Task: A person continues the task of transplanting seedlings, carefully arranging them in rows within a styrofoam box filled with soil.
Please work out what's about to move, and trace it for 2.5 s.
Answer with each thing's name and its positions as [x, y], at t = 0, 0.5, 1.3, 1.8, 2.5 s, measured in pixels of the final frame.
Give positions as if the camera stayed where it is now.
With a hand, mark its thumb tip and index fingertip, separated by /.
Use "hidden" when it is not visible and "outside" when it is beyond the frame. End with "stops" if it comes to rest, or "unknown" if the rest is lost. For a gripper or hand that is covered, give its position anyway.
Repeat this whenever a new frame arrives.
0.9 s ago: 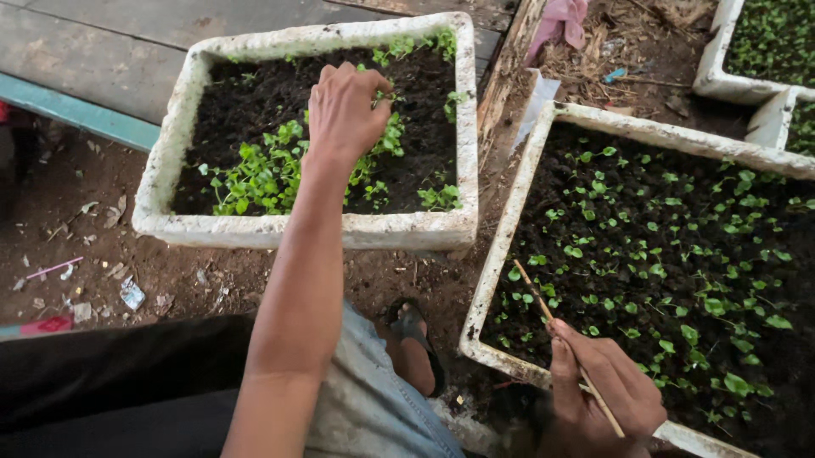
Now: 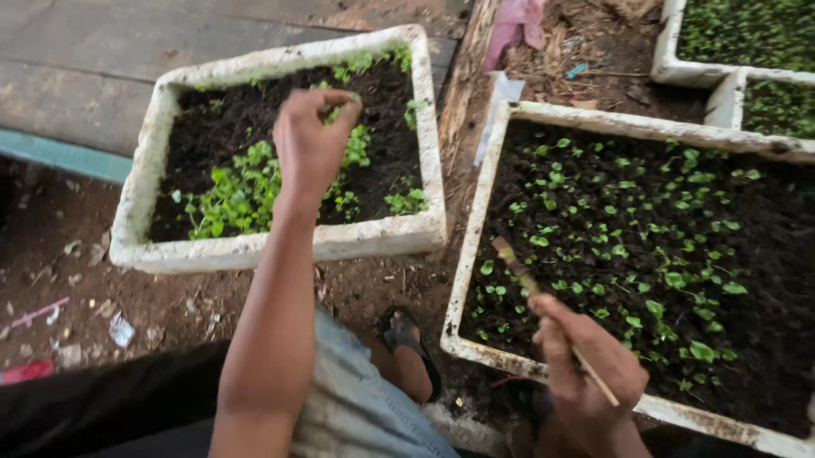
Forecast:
thin wooden stick: [556, 322] [645, 270] [620, 264] [642, 255] [541, 248]
small green seedling: [353, 102] [566, 263] [553, 275] [478, 186] hidden
left hand: [354, 108]/[349, 99] [558, 276]/[560, 274] [544, 290]/[550, 269] [467, 199]/[468, 191] [487, 218]/[472, 220]
right hand: [550, 321]/[548, 301] [556, 291]/[582, 267] [560, 288]/[568, 272] [621, 267]/[635, 226] [515, 237]/[515, 233]

